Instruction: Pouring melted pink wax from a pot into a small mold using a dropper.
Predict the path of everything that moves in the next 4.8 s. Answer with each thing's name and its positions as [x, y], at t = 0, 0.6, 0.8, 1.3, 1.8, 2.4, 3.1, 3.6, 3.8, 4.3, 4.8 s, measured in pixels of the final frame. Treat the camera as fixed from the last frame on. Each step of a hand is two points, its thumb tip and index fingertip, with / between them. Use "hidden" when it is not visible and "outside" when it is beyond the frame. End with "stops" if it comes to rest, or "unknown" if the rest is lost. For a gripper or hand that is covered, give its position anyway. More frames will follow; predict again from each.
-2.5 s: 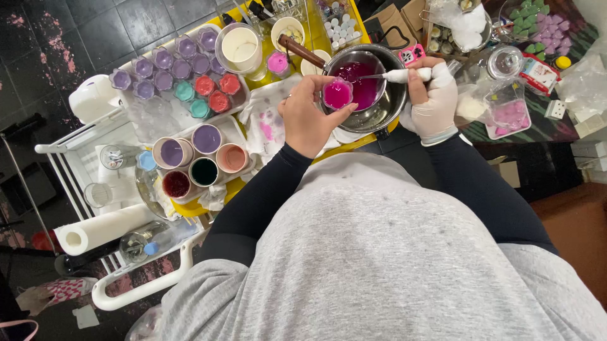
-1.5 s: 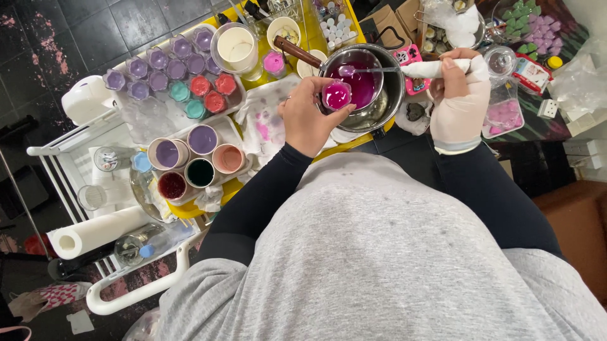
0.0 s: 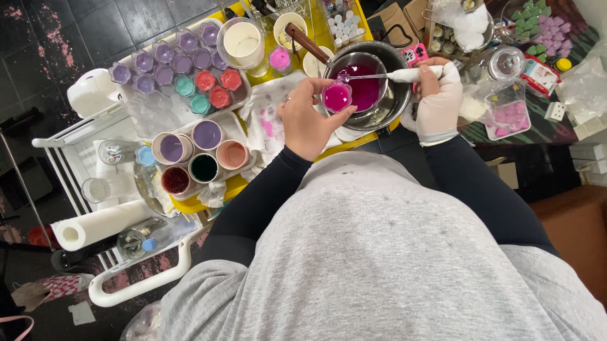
small metal spoon with white wrapped handle: [391, 76] [413, 80] [407, 92] [401, 69] [391, 78] [411, 66] [418, 85] [416, 74] [426, 79] [444, 91] [458, 89]
small clear flower-shaped mold: [337, 97] [353, 95] [356, 92] [347, 89] [341, 90] [357, 97] [359, 94] [314, 106] [271, 115] [110, 124] [90, 109]
left hand: [354, 110]/[332, 87] [362, 111]/[341, 87] [364, 108]/[345, 84] [358, 108]/[336, 84] [352, 106]/[329, 83] [362, 112]/[341, 89] [363, 110]/[343, 86] [341, 110]/[317, 87] [318, 111]/[294, 89] [234, 105]/[206, 87] [201, 103]/[179, 80]
right hand: [425, 66]/[424, 65] [462, 75]/[463, 71] [446, 96]/[452, 93] [431, 68]/[432, 62] [417, 70]/[418, 65] [455, 56]/[455, 53] [465, 86]/[467, 85] [458, 69]/[459, 66] [469, 75]/[470, 76] [485, 91]/[485, 92] [496, 100]/[490, 100]

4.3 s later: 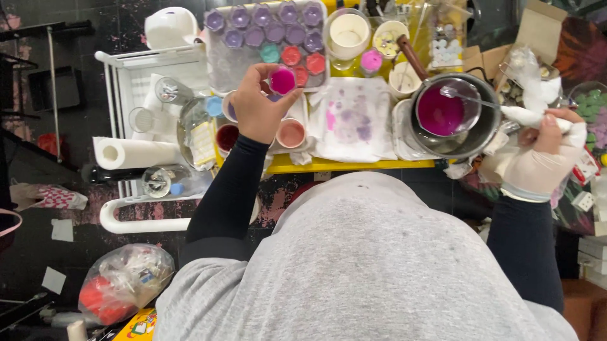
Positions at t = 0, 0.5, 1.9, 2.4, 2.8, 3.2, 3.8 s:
small metal spoon with white wrapped handle: [506, 111] [517, 111] [498, 93] [496, 89] [492, 91] [484, 96] hidden
small clear flower-shaped mold: [282, 81] [221, 69] [230, 82] [213, 86] stops
small clear flower-shaped mold: hidden hidden hidden hidden hidden [211, 90] [189, 101]
left hand: [300, 91]/[277, 69] [260, 85]/[244, 59] [249, 109]/[247, 79] [225, 105]/[209, 81] [228, 106]/[214, 86] [222, 109]/[210, 86] [210, 114]/[180, 89]
right hand: [552, 117]/[550, 118] [556, 128]/[549, 127] [538, 106]/[536, 100] [533, 107]/[529, 101] [531, 103]/[527, 99] [523, 108]/[521, 103] [477, 105]/[481, 107]

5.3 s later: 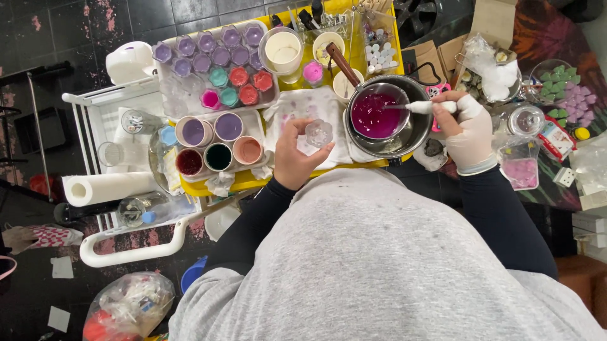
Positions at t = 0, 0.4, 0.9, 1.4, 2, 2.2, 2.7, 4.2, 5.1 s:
small metal spoon with white wrapped handle: [411, 107] [401, 105] [405, 105] [400, 106] [420, 101] [426, 103] [415, 120] [427, 109] [409, 114]
small clear flower-shaped mold: [318, 134] [319, 135] [318, 139] [324, 125] [345, 108] [356, 105] [369, 111] [353, 145] [348, 136]
left hand: [330, 146]/[311, 121] [329, 148]/[311, 123] [327, 151]/[312, 126] [337, 141]/[324, 112] [351, 121]/[343, 94] [361, 119]/[354, 93] [376, 126]/[358, 105] [358, 163]/[348, 136] [352, 154]/[350, 117]
right hand: [436, 108]/[436, 105] [424, 108]/[424, 100] [430, 106]/[431, 101] [428, 102]/[427, 99] [456, 99]/[455, 95] [468, 101]/[466, 97] [448, 128]/[451, 126] [456, 109]/[457, 104] [442, 110]/[440, 107]

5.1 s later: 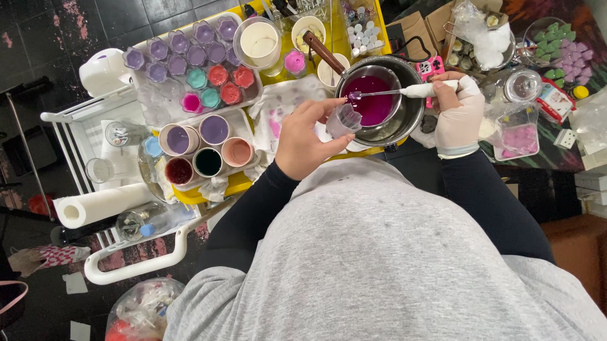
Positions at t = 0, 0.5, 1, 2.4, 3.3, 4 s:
small metal spoon with white wrapped handle: [404, 91] [413, 88] [416, 96] [424, 86] [400, 88] [432, 83]
small clear flower-shaped mold: [343, 120] [341, 112] [362, 97] [347, 127] [347, 124] [354, 106]
left hand: [350, 139]/[343, 100] [348, 129]/[340, 91] [366, 114]/[356, 83] [354, 143]/[340, 117] [350, 140]/[337, 112] [360, 122]/[342, 99]
right hand: [438, 82]/[436, 80] [451, 80]/[450, 77] [456, 96]/[456, 95] [456, 84]/[457, 82] [425, 84]/[427, 81] [477, 78]/[477, 74]

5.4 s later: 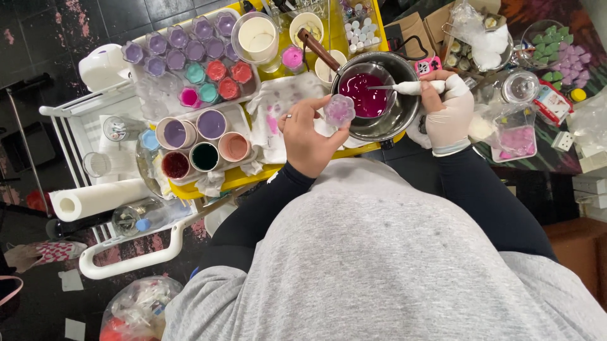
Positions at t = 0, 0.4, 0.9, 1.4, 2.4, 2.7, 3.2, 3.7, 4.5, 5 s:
small metal spoon with white wrapped handle: [398, 87] [401, 86] [426, 84] [432, 96] [407, 82] [422, 87] [407, 114] [402, 86] [421, 83] [409, 110]
small clear flower-shaped mold: [339, 111] [335, 109] [354, 103] [357, 105] [340, 110] [352, 106] [354, 106] [346, 111] [350, 113] [349, 115]
left hand: [346, 127]/[328, 102] [344, 125]/[324, 100] [362, 122]/[342, 98] [365, 123]/[346, 100] [349, 127]/[330, 105] [361, 123]/[340, 101] [364, 123]/[342, 101] [355, 128]/[332, 107] stops
right hand: [424, 84]/[425, 80] [433, 80]/[433, 77] [476, 78]/[474, 73] [476, 104]/[479, 98] [444, 75]/[443, 72] [470, 81]/[470, 76] [441, 124]/[443, 121] [427, 85]/[428, 79] [464, 76]/[463, 73] [454, 106]/[454, 103]

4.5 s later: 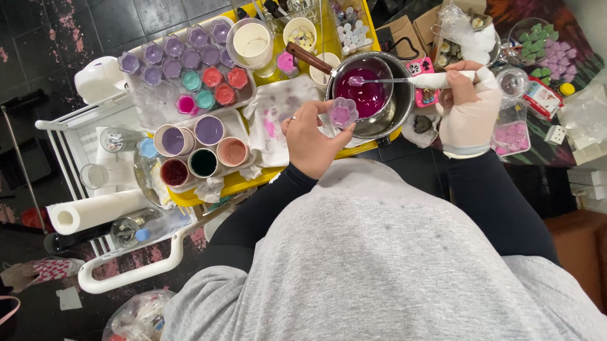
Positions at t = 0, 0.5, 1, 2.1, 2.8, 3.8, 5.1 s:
small metal spoon with white wrapped handle: [412, 81] [401, 107] [393, 128] [401, 90] [393, 90] [437, 83] [420, 104]
small clear flower-shaped mold: [343, 112] [342, 114] [341, 120] [336, 129] [338, 126] [356, 103] [357, 108]
left hand: [352, 128]/[329, 107] [351, 130]/[329, 109] [351, 135]/[329, 113] [343, 145]/[327, 120] [344, 143]/[327, 119] [366, 121]/[346, 99] [368, 125]/[344, 103]
right hand: [453, 72]/[452, 69] [444, 101]/[444, 98] [420, 136]/[424, 134] [425, 90]/[428, 85] [418, 85]/[418, 79] [490, 77]/[488, 78] [464, 90]/[466, 89]

